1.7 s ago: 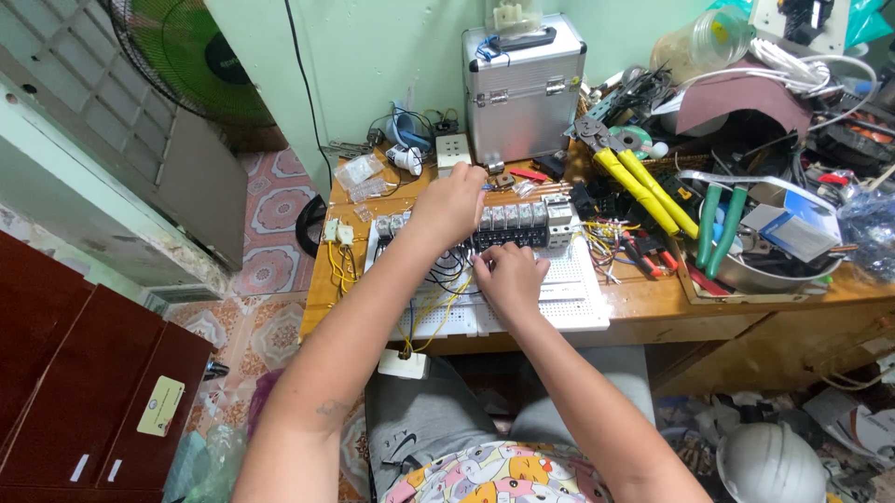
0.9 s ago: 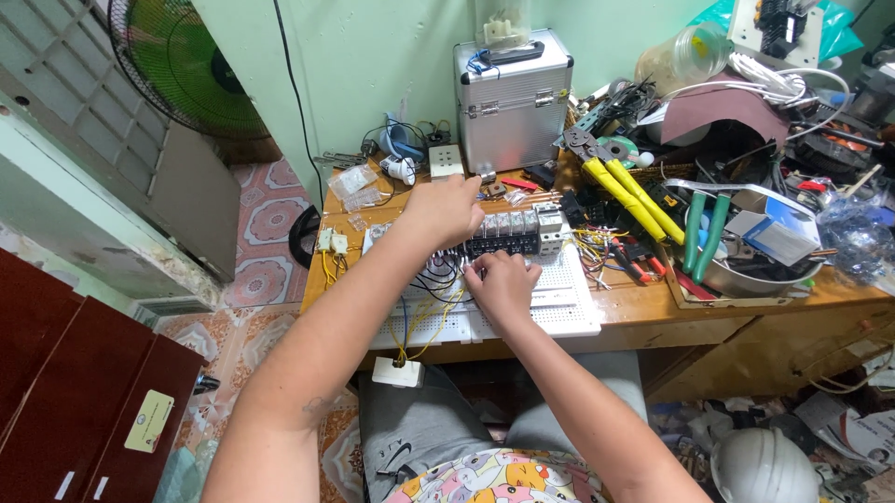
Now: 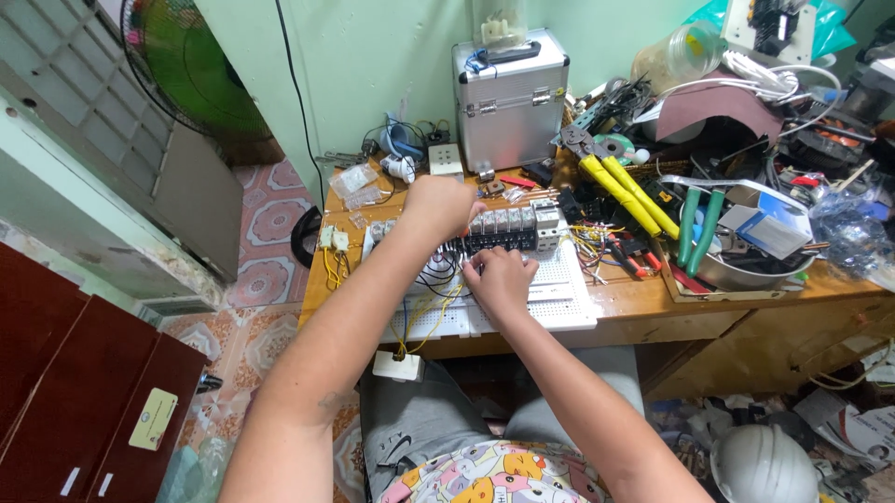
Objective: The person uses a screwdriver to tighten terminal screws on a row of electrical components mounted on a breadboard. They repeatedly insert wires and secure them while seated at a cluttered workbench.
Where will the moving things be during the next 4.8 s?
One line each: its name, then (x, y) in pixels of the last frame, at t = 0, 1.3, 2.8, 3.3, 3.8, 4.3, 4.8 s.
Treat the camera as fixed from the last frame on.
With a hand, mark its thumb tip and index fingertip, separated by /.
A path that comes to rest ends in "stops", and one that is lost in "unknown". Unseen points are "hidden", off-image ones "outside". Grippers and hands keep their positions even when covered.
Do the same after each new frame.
blue and orange screwdriver: (467, 224) (460, 217) (460, 222) (459, 218) (454, 203) (448, 211) (465, 201)
left hand: (478, 207)/(462, 203) (457, 205)/(456, 183) (471, 205)/(449, 196) (470, 208)/(453, 198) (466, 201)/(454, 177) (457, 205)/(449, 195) (467, 204)/(462, 192)

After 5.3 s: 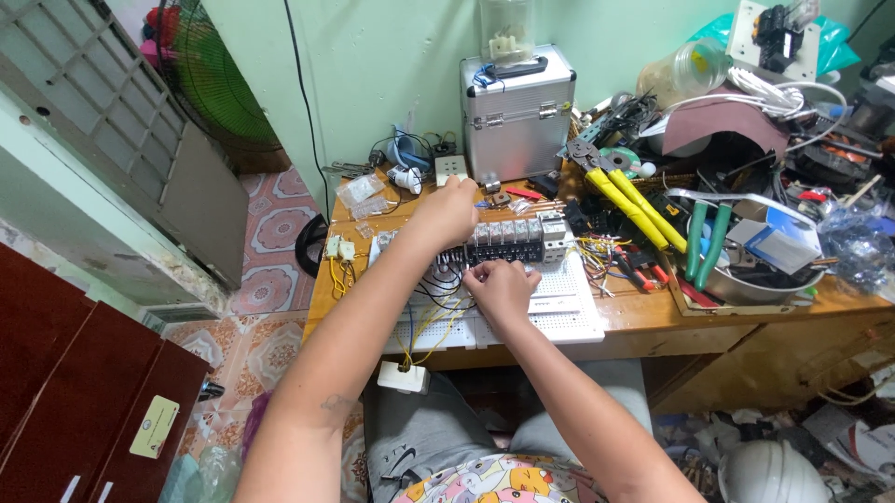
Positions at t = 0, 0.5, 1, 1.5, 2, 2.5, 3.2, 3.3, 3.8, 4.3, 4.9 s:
blue and orange screwdriver: (471, 215) (470, 218) (473, 219) (475, 221) (478, 223) (474, 225) (443, 214) (445, 216) (460, 220) stops
left hand: (473, 210)/(470, 199) (473, 213)/(476, 193) (481, 217)/(486, 192) (481, 209)/(472, 200) (484, 214)/(472, 203) (484, 217)/(467, 202) (452, 202)/(438, 204) (456, 203)/(441, 205) (473, 209)/(462, 208) (472, 212)/(458, 212) (469, 208)/(455, 211)

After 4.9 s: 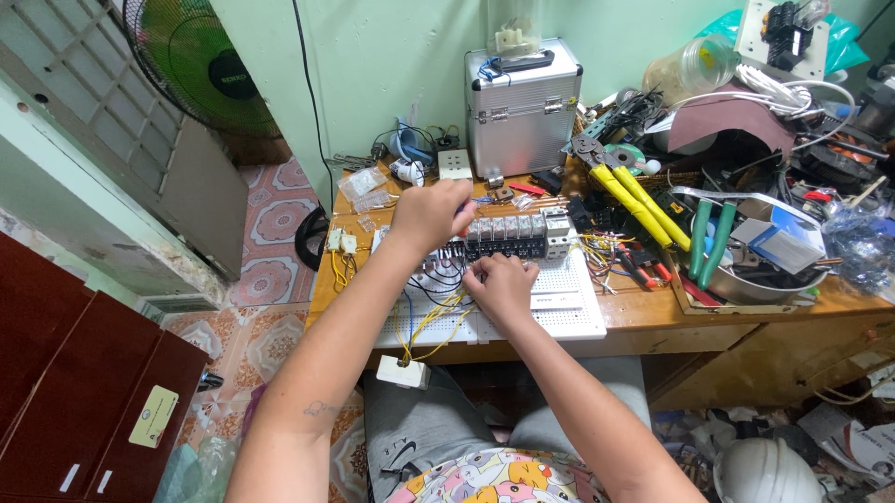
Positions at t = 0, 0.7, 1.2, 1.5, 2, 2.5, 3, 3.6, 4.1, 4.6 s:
left hand: (475, 202)/(460, 205) (474, 201)/(461, 203) (485, 214)/(478, 210) (482, 215)/(478, 209) (479, 203)/(461, 196) (487, 196)/(474, 193) (477, 198)/(469, 195) (463, 201)/(459, 194) (474, 204)/(471, 196) (473, 200)/(467, 185)

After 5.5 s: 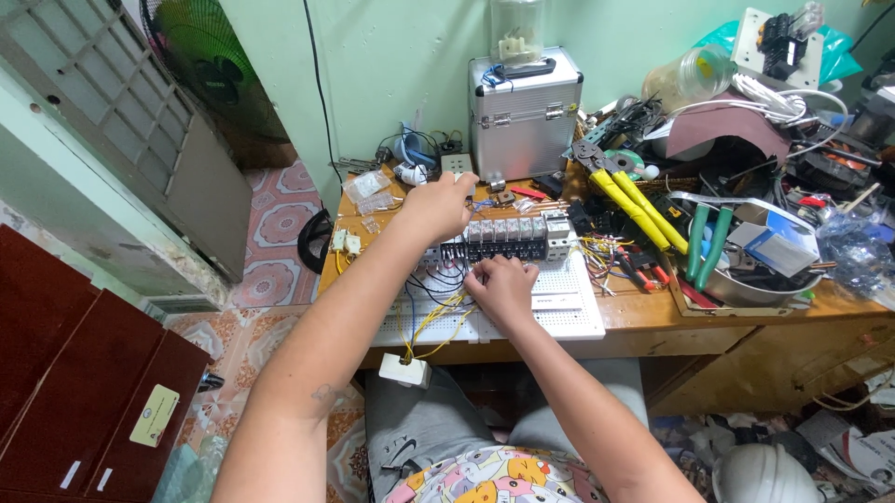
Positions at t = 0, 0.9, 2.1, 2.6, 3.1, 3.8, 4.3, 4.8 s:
blue and orange screwdriver: (468, 205) hidden (469, 214) (464, 206) (416, 213) (442, 212) (456, 207) (458, 209)
left hand: (463, 209)/(471, 181) (473, 217)/(482, 175) (475, 207)/(465, 194) (472, 210)/(466, 191) (418, 213)/(403, 196) (443, 214)/(440, 187) (457, 212)/(463, 183) (458, 214)/(465, 186)

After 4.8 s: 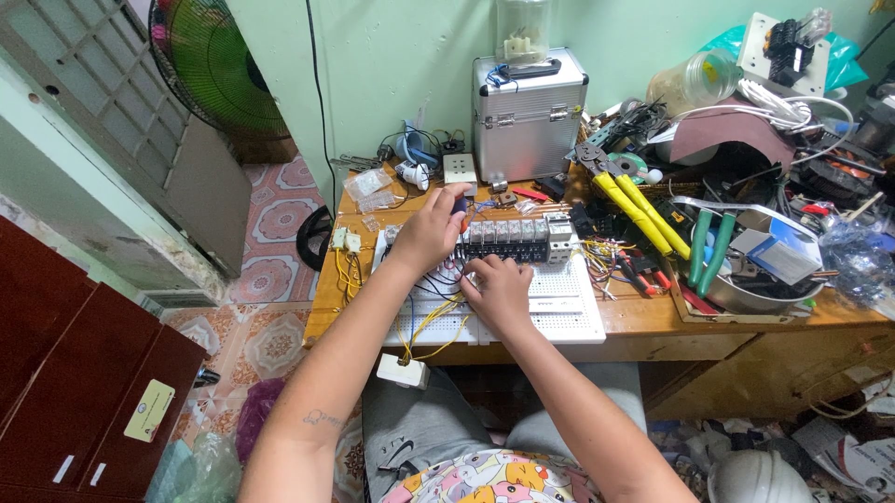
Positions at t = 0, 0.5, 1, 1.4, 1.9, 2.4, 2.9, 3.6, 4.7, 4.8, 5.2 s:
left hand: (460, 215)/(468, 187) (472, 205)/(462, 188) (484, 203)/(477, 184) (495, 194)/(469, 196) (471, 192)/(460, 200) (475, 202)/(466, 199) (474, 205)/(464, 194) (469, 209)/(449, 218) (463, 205)/(463, 172) stops

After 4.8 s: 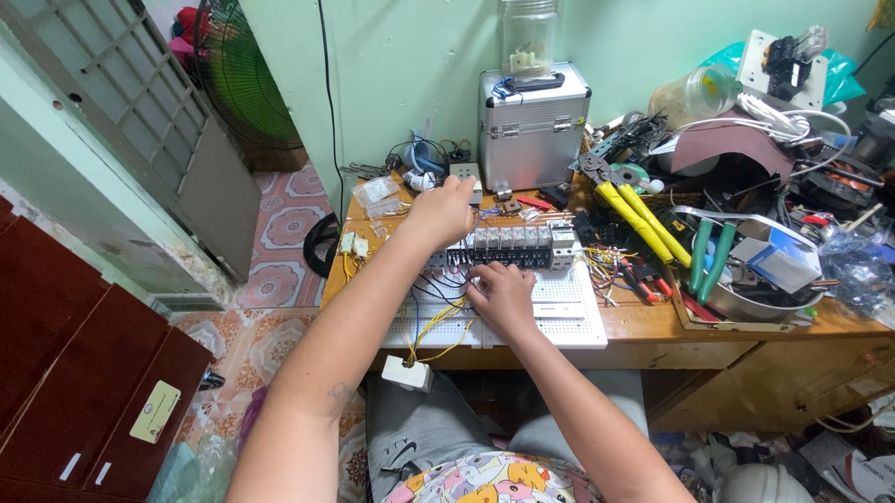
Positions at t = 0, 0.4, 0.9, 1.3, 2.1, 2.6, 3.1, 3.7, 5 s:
blue and orange screwdriver: hidden hidden hidden hidden (467, 225) (466, 216) (457, 215) (447, 220) (468, 223)
left hand: (466, 209)/(469, 180) (466, 209)/(464, 180) (463, 214)/(461, 190) (476, 214)/(471, 173) (476, 204)/(456, 200) (478, 209)/(456, 199) (467, 216)/(461, 181) (456, 218)/(447, 193) (482, 201)/(460, 198)

